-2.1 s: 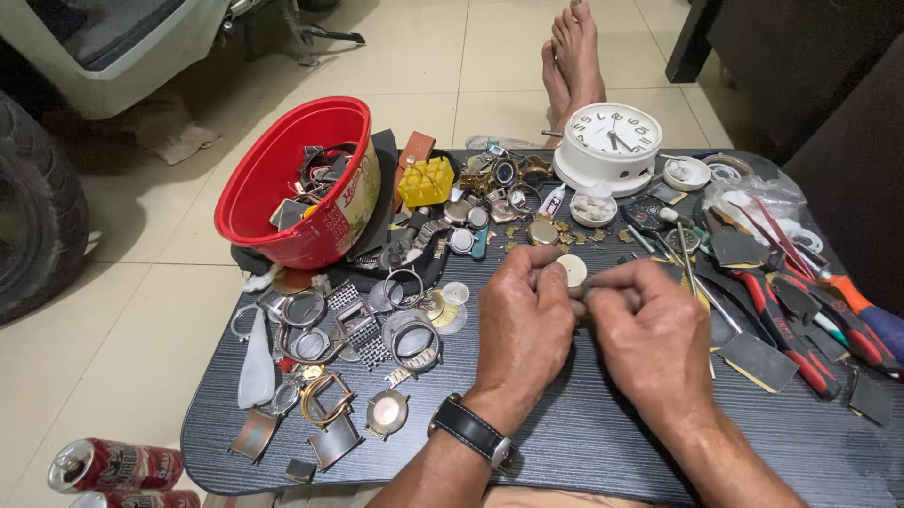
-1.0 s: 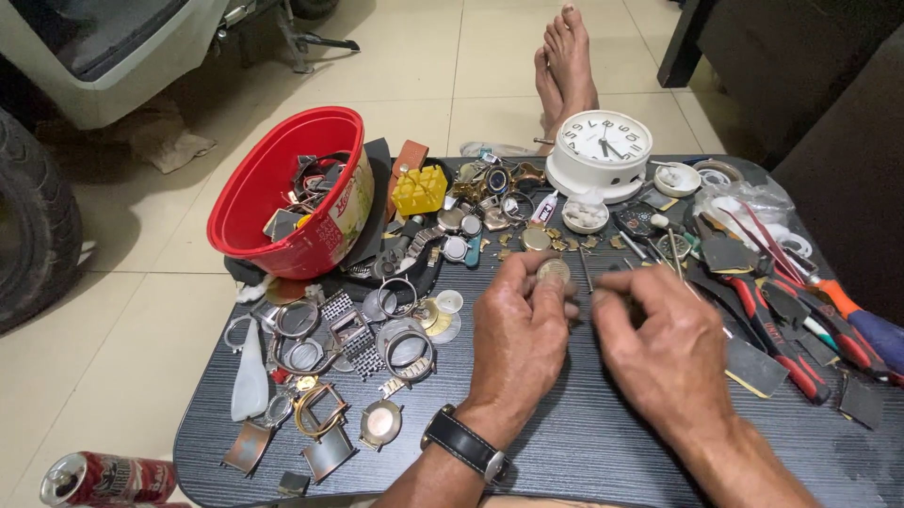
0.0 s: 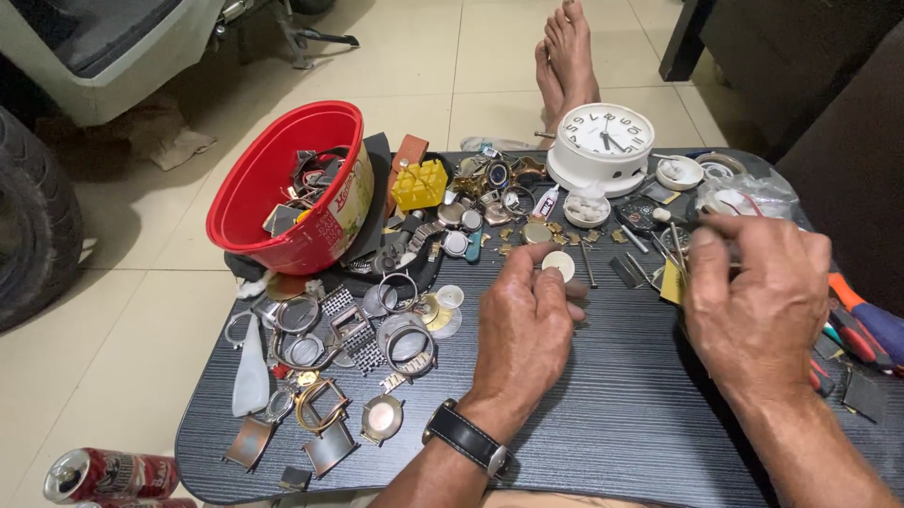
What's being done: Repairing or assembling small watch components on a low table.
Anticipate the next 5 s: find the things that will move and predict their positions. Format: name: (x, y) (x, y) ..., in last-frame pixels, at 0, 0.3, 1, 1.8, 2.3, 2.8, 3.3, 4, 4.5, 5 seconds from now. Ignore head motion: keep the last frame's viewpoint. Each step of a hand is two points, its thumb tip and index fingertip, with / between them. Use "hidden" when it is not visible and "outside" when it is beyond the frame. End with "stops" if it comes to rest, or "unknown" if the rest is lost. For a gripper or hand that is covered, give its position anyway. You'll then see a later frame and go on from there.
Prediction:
round cream watch dial: (558, 265) (569, 271) hidden hidden (573, 289) (574, 292) (575, 290) (577, 287) (573, 285) (574, 276)
small dark gray sandpaper piece: hidden (586, 286) (579, 290) (582, 290) (586, 289) (581, 295) (577, 288) (586, 286) (580, 291) (603, 268)
right hand: (707, 239)/(713, 227) (598, 277)/(589, 271) (581, 277)/(587, 256) (581, 278)/(599, 251) (589, 275)/(602, 262) (578, 279)/(593, 262) (582, 284)/(589, 270) (593, 271)/(598, 264) (586, 284)/(598, 254) (611, 260)/(618, 246)

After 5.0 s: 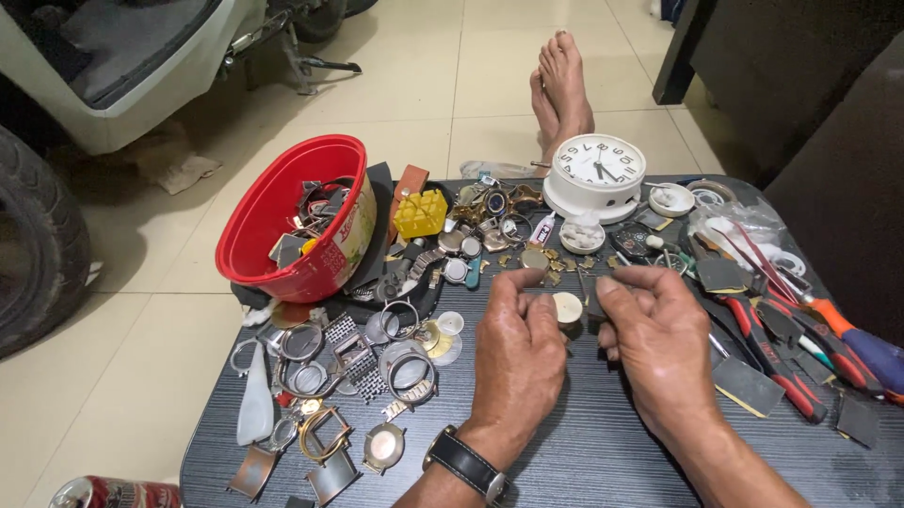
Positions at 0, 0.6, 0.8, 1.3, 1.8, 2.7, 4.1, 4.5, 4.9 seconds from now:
round cream watch dial: (566, 308) (575, 319) (574, 320) (567, 321) (567, 323) (567, 326) (568, 314) (561, 325) (565, 322)
small dark gray sandpaper piece: (595, 299) (583, 316) (584, 319) (577, 326) (572, 325) (577, 320) (585, 315) (571, 322) (578, 316)
left hand: (547, 301)/(544, 277) (554, 312)/(554, 284) (558, 304)/(550, 277) (547, 310)/(541, 281) (550, 311)/(546, 284) (549, 315)/(545, 287) (557, 317)/(549, 279) (546, 313)/(542, 278) (549, 313)/(545, 282)
right hand: (602, 291)/(609, 277) (584, 302)/(590, 287) (587, 308)/(592, 292) (583, 321)/(590, 296) (578, 325)/(585, 297) (582, 316)/(597, 295) (588, 307)/(606, 288) (574, 322)/(595, 299) (580, 309)/(594, 293)

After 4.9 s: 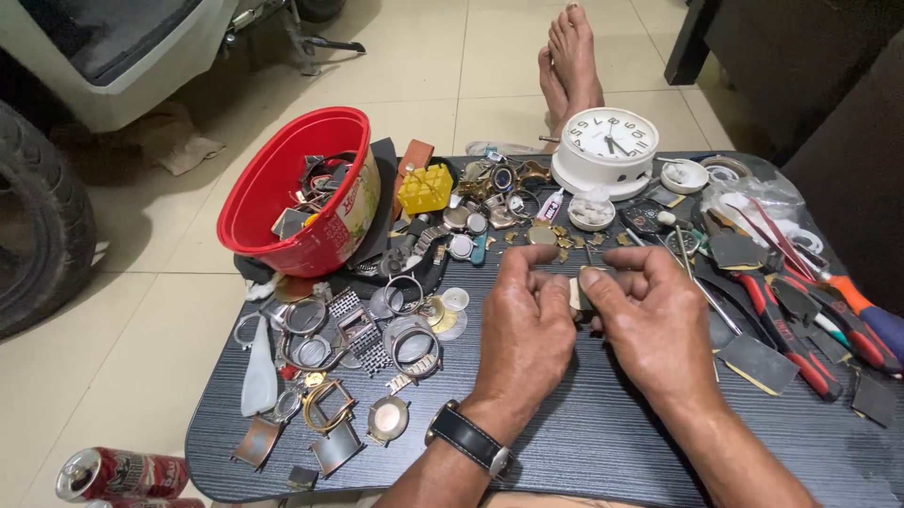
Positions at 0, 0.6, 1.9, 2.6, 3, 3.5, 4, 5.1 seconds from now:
round cream watch dial: (575, 294) hidden (580, 292) (583, 287) (574, 275) (573, 275) (579, 279) (585, 297)
left hand: (558, 284)/(555, 253) (568, 290)/(562, 257) (556, 286)/(552, 253) (567, 296)/(586, 275) (560, 286)/(564, 275) (563, 284)/(568, 268) (573, 284)/(578, 275) (574, 294)/(589, 288)

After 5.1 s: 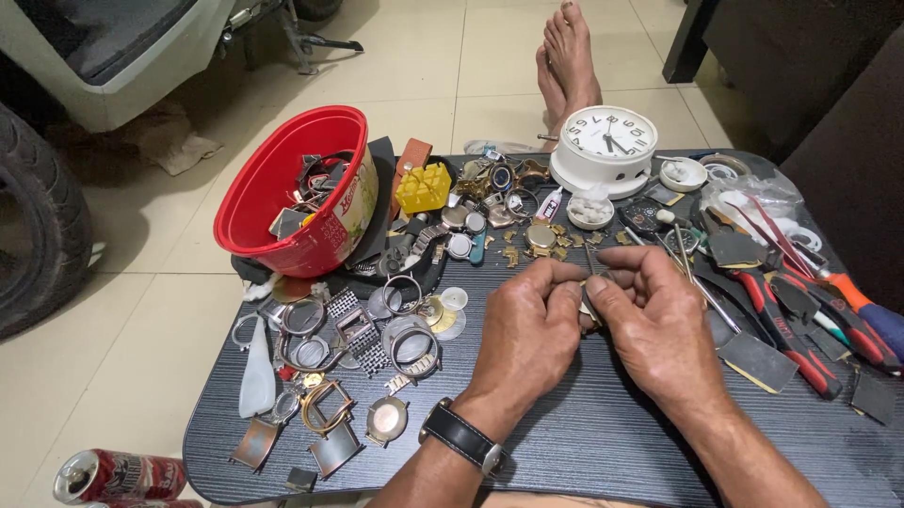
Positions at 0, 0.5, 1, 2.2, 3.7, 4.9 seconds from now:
left hand: (572, 291)/(587, 285) (574, 295)/(581, 266) (566, 290)/(579, 278) (561, 282)/(572, 272) (567, 283)/(556, 250) (557, 281)/(554, 248)
right hand: (599, 292)/(602, 264) (605, 273)/(620, 253) (594, 274)/(612, 251) (592, 290)/(604, 265) (595, 283)/(606, 262) (586, 285)/(603, 259)

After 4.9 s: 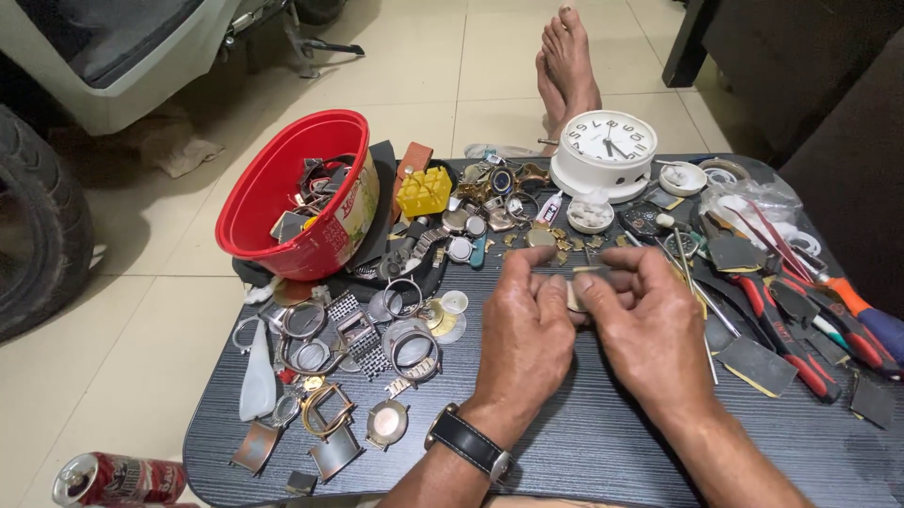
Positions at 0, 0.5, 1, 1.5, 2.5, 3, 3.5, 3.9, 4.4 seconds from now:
small dark gray sandpaper piece: (583, 288) (579, 292) (604, 281) (600, 285) (597, 283) (601, 277) (582, 295) stops
left hand: (557, 284)/(554, 251) (557, 284)/(553, 255) (559, 285)/(555, 254) (577, 294)/(586, 279) (564, 280)/(565, 278) (568, 281)/(568, 280) (559, 288)/(572, 279) stops
right hand: (586, 288)/(603, 263) (581, 297)/(599, 266) (605, 278)/(621, 255) (607, 284)/(621, 258) (599, 289)/(608, 261) (606, 285)/(619, 247) (589, 289)/(604, 285) (600, 284)/(617, 276) (590, 286)/(610, 273)

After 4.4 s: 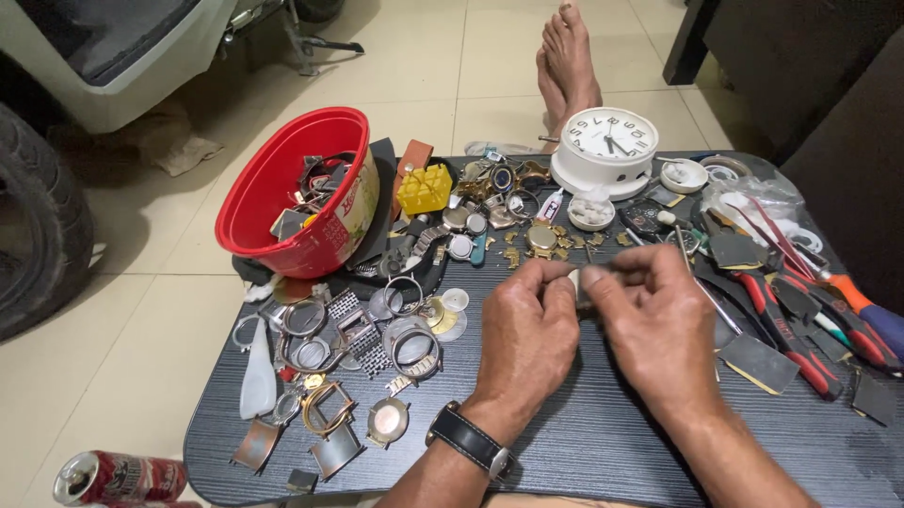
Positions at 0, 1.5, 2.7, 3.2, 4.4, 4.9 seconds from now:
left hand: (563, 286)/(576, 278) (560, 277)/(560, 245) (562, 277)/(560, 249) (555, 273)/(558, 247) (559, 278)/(560, 248) (567, 280)/(573, 256)

